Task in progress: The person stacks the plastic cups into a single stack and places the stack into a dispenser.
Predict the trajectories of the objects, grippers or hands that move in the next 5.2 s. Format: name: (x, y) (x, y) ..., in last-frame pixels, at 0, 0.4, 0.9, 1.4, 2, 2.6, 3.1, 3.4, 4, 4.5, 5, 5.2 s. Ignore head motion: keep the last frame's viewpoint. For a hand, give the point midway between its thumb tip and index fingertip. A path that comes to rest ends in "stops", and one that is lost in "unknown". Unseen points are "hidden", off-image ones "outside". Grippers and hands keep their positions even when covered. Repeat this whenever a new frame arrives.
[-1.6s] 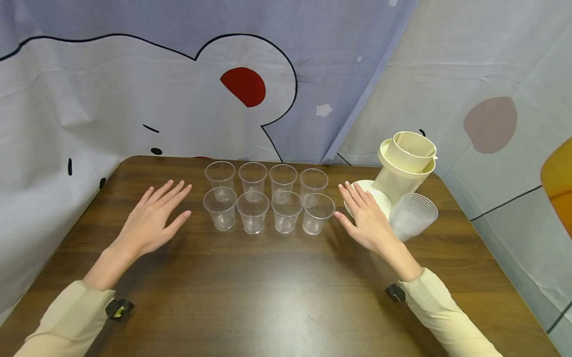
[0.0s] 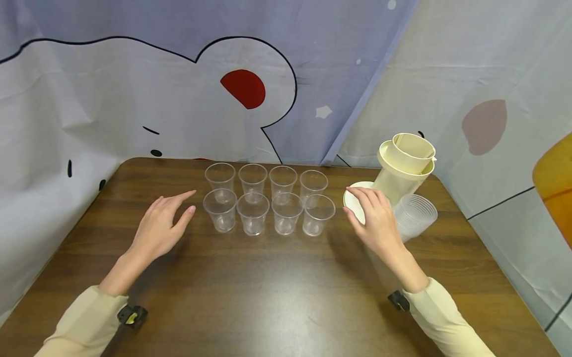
left hand: (197, 199) (196, 197) (200, 195) (202, 197) (204, 199) (209, 202) (214, 204) stops
right hand: (346, 198) (353, 198) (371, 197) (409, 193) (438, 196) (427, 207) (417, 215) (411, 218) (404, 219) stops

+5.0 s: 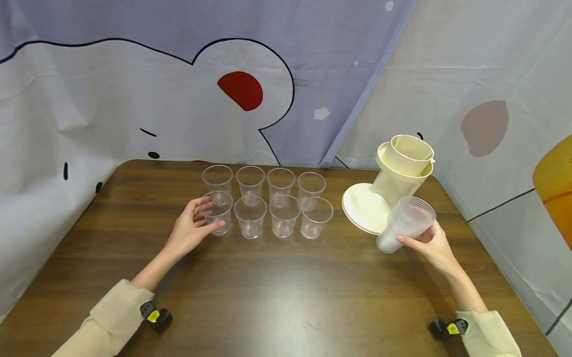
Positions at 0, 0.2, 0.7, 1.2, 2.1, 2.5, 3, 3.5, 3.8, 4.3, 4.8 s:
clear plastic cup: (218, 212) (216, 211) (213, 209) (214, 202) (228, 190) (243, 186) (267, 185) (286, 191) (299, 193) (315, 196) (326, 198)
left hand: (217, 209) (215, 208) (212, 203) (214, 197) (229, 186) (244, 183) (268, 182) (286, 187) (299, 189) (315, 192) (326, 194)

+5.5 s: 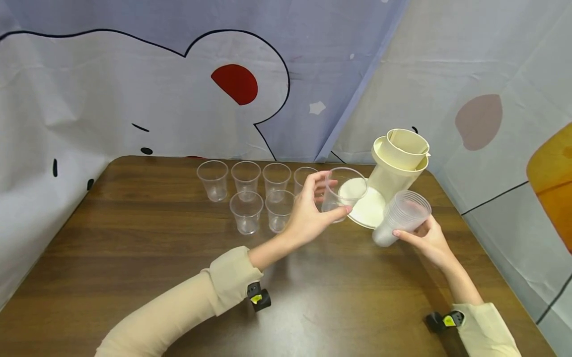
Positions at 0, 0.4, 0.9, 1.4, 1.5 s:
clear plastic cup: (342, 194) (353, 195) (367, 194) (377, 191) (379, 191)
left hand: (339, 190) (351, 192) (364, 190) (373, 186) (375, 186)

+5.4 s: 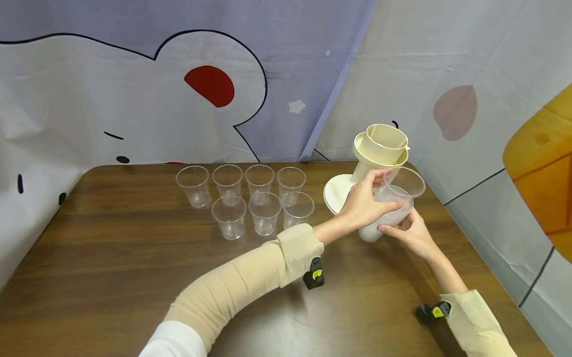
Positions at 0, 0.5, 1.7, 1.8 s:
clear plastic cup: (397, 194) (394, 199) (391, 207) (391, 207)

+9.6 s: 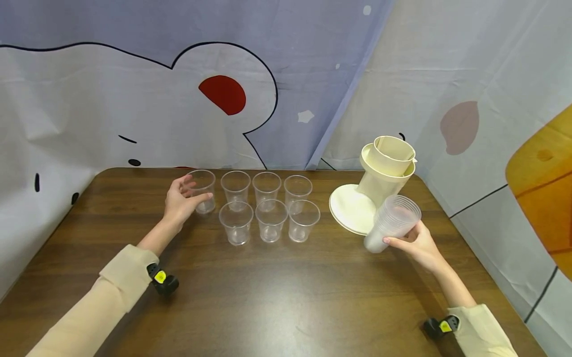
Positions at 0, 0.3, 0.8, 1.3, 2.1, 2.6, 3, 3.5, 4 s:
clear plastic cup: (202, 190) (203, 189) (201, 184) (207, 180) (221, 176) (233, 175) (244, 178) (260, 180) (273, 181)
left hand: (202, 184) (202, 182) (201, 177) (207, 172) (222, 167) (234, 169) (245, 171) (260, 173) (270, 175)

